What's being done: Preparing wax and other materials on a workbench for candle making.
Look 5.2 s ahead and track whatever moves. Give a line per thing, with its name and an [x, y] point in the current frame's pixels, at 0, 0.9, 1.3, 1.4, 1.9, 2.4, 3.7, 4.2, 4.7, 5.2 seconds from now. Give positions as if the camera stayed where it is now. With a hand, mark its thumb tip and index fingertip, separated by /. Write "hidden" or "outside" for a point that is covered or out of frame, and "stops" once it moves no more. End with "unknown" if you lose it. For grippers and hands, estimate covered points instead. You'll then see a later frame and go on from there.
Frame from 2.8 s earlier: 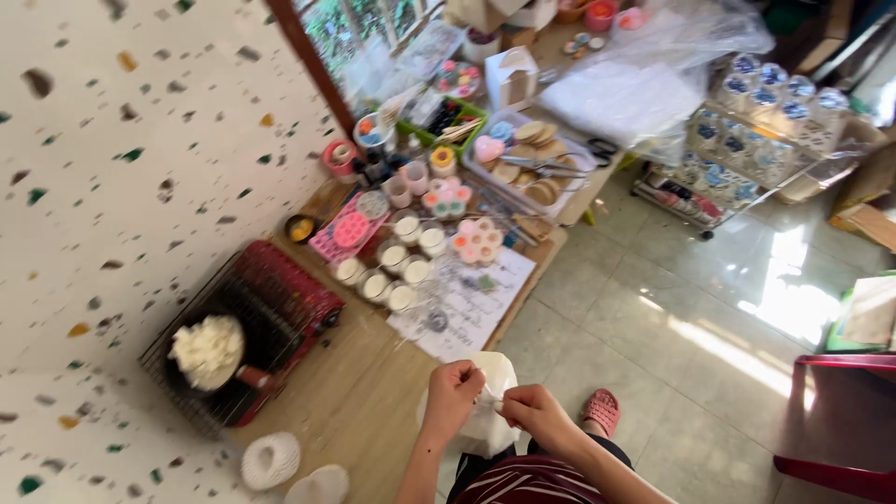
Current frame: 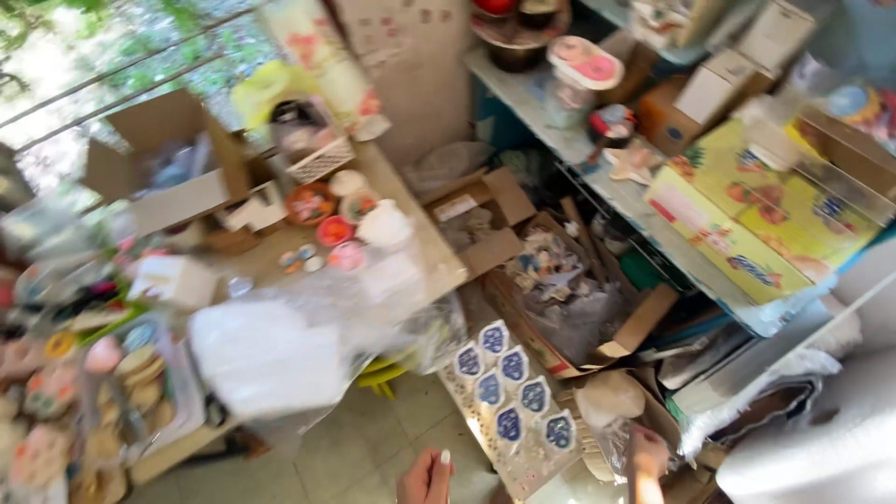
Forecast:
white wax slab in clear plastic bag: [287, 353] [563, 282] [559, 299] [561, 299] [560, 309] [551, 301] [508, 296] [536, 295] [567, 296] [574, 292]
wooden-handled knife: [348, 346] [348, 346] [348, 346] [348, 346] [348, 346] [348, 346] [528, 299] [602, 319] [594, 302] [649, 325]
small white piece: [445, 456] [424, 441] [416, 435] [425, 418] [432, 387] [381, 398] hidden hidden hidden hidden
left hand: [449, 461]/[453, 470] [379, 488]/[372, 488] [415, 436]/[413, 434] [423, 420]/[421, 418] [431, 390]/[428, 387] [379, 400]/[379, 407] [544, 358]/[543, 329] [608, 314]/[603, 312] [591, 304]/[586, 315] [590, 276]/[581, 260]
right hand: [632, 424]/[627, 430] [575, 308]/[575, 312] [577, 344]/[573, 339] [579, 348]/[576, 342] [583, 357]/[581, 351] [591, 335]/[623, 352] [541, 326]/[528, 322] [638, 332]/[640, 326] [665, 319]/[667, 295] [713, 352]/[700, 337]

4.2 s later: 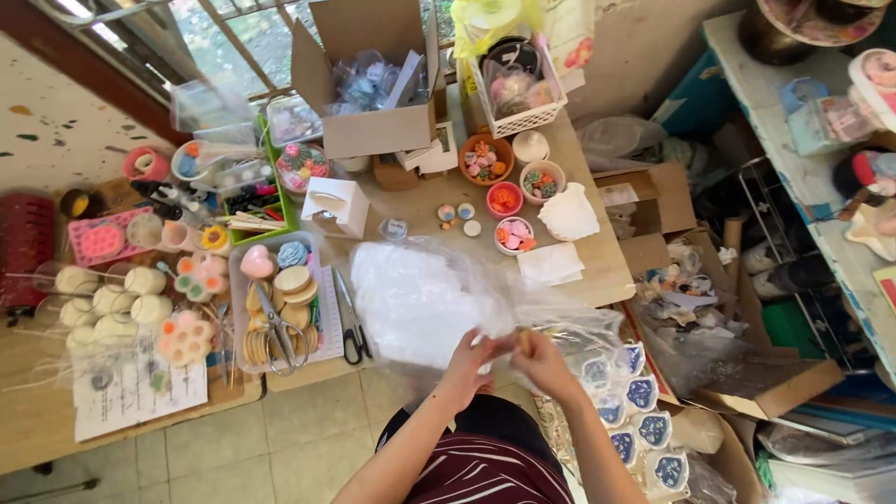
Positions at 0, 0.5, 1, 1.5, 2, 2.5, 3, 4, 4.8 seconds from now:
white wax slab in clear plastic bag: [427, 305] [464, 309] [462, 308] [465, 304] [470, 306] [462, 308] [463, 307] [453, 304] [453, 301]
wooden-handled knife: [521, 330] [515, 312] [563, 340] [551, 274] [546, 309] [541, 344] [533, 331] [516, 305] [522, 293]
left hand: [488, 336]/[488, 332] [478, 322]/[475, 332] [478, 295]/[477, 275] [459, 330]/[472, 304] [469, 292]/[487, 241] [494, 311]/[487, 284] [463, 293]/[466, 290] [486, 334]/[480, 275] [488, 329]/[482, 270]
right hand: [514, 359]/[518, 353] [533, 353]/[541, 328] [575, 393]/[571, 374] [554, 295]/[557, 299] [546, 327]/[540, 321] [535, 369]/[529, 359] [561, 284]/[560, 288] [530, 303]/[531, 303] [539, 289]/[538, 290]

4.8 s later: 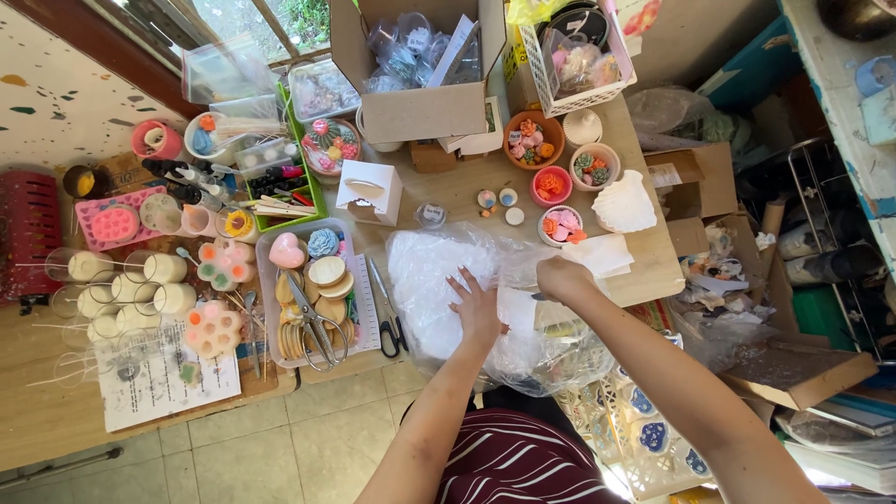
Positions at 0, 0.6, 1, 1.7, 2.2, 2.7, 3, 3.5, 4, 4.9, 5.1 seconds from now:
wooden-handled knife: [540, 295] [537, 298] [539, 302] [544, 311] [534, 305] [538, 311] [546, 332] [544, 315] [544, 320] [545, 328] [550, 321]
right hand: [561, 294]/[560, 295] [547, 292]/[552, 299] [556, 345]/[557, 342] [564, 317]/[564, 315] [552, 304]/[551, 306] [552, 336]/[553, 335] [558, 335]/[554, 326] [565, 332]/[568, 328] [543, 310]/[541, 307] [561, 341]/[564, 351] [572, 342]/[570, 340]

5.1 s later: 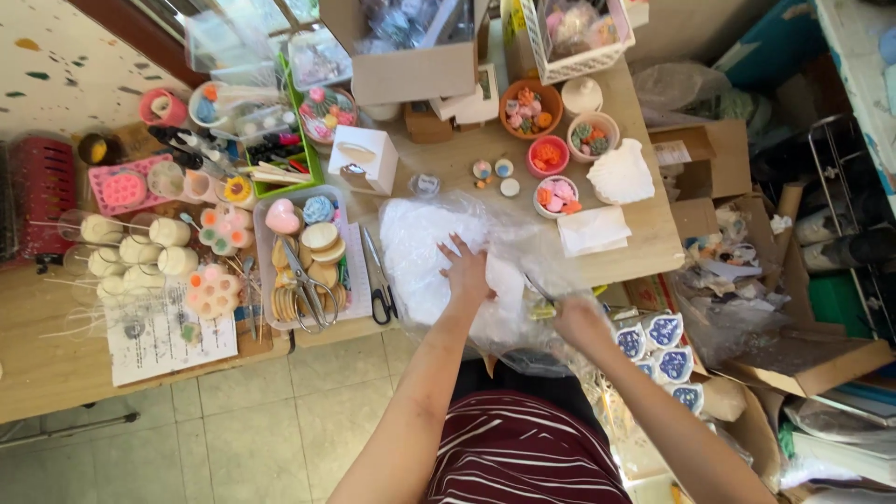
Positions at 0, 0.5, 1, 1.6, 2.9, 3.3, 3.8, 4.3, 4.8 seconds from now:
left hand: [493, 301]/[482, 254] [495, 301]/[488, 236] [497, 300]/[487, 244] [492, 302]/[482, 258] [487, 303]/[482, 258] [488, 305]/[483, 259] [494, 302]/[485, 247] [493, 303]/[485, 249] [492, 302]/[482, 254]
right hand: [561, 311]/[560, 310] [557, 282]/[554, 279] [527, 268]/[521, 268] [548, 309]/[546, 309] [540, 318]/[543, 311] [544, 322]/[544, 317] [559, 315]/[558, 316] [548, 306]/[548, 305] [526, 287]/[523, 282]

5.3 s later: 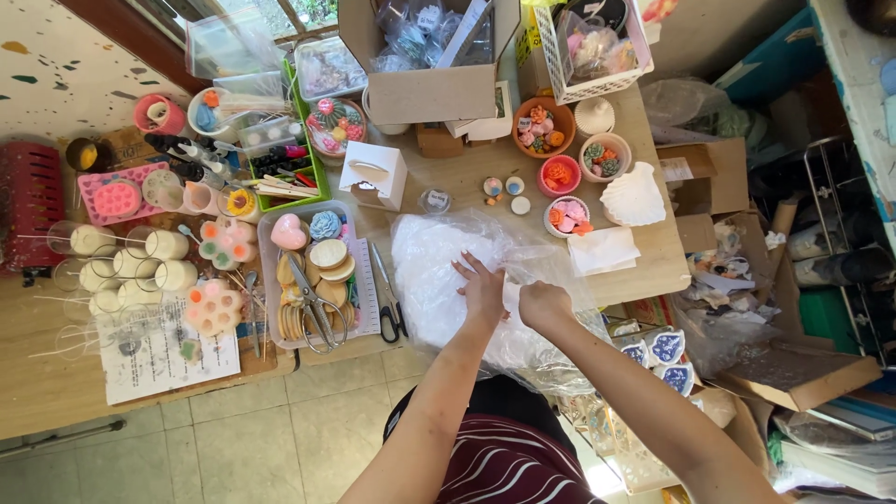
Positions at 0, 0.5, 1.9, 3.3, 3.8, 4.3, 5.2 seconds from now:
wooden-handled knife: [542, 321] [541, 324] [550, 330] [536, 307] [525, 293] [534, 297] [551, 303]
right hand: [536, 309]/[535, 309] [562, 359]/[560, 346] [559, 353]/[566, 341] [555, 328]/[557, 335] [538, 297]/[541, 302] [524, 284]/[522, 282] [568, 327]/[570, 332]

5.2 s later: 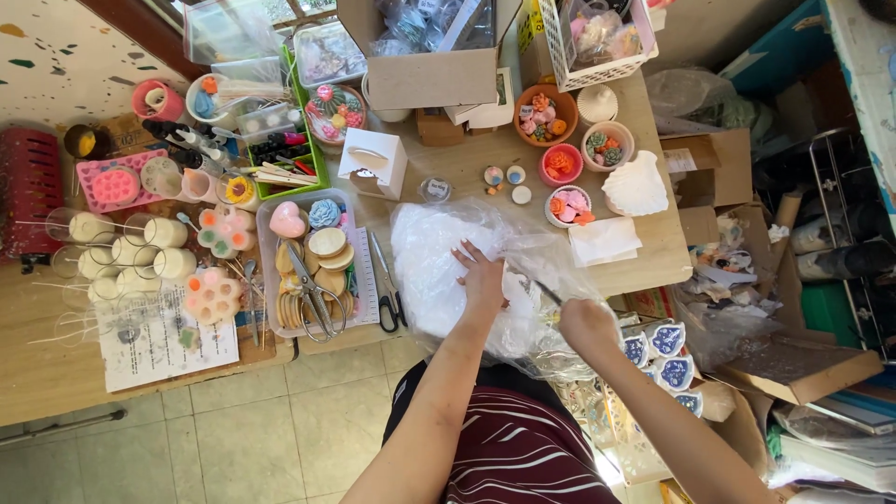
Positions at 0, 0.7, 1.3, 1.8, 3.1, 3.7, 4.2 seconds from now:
wooden-handled knife: [550, 294] [530, 285] [517, 270] [538, 288] hidden hidden [536, 304]
right hand: [568, 317]/[570, 322] [553, 299]/[553, 300] [529, 274]/[532, 274] [563, 294]/[562, 293] [517, 279]/[521, 276] [532, 311]/[532, 315] [551, 334]/[554, 332]

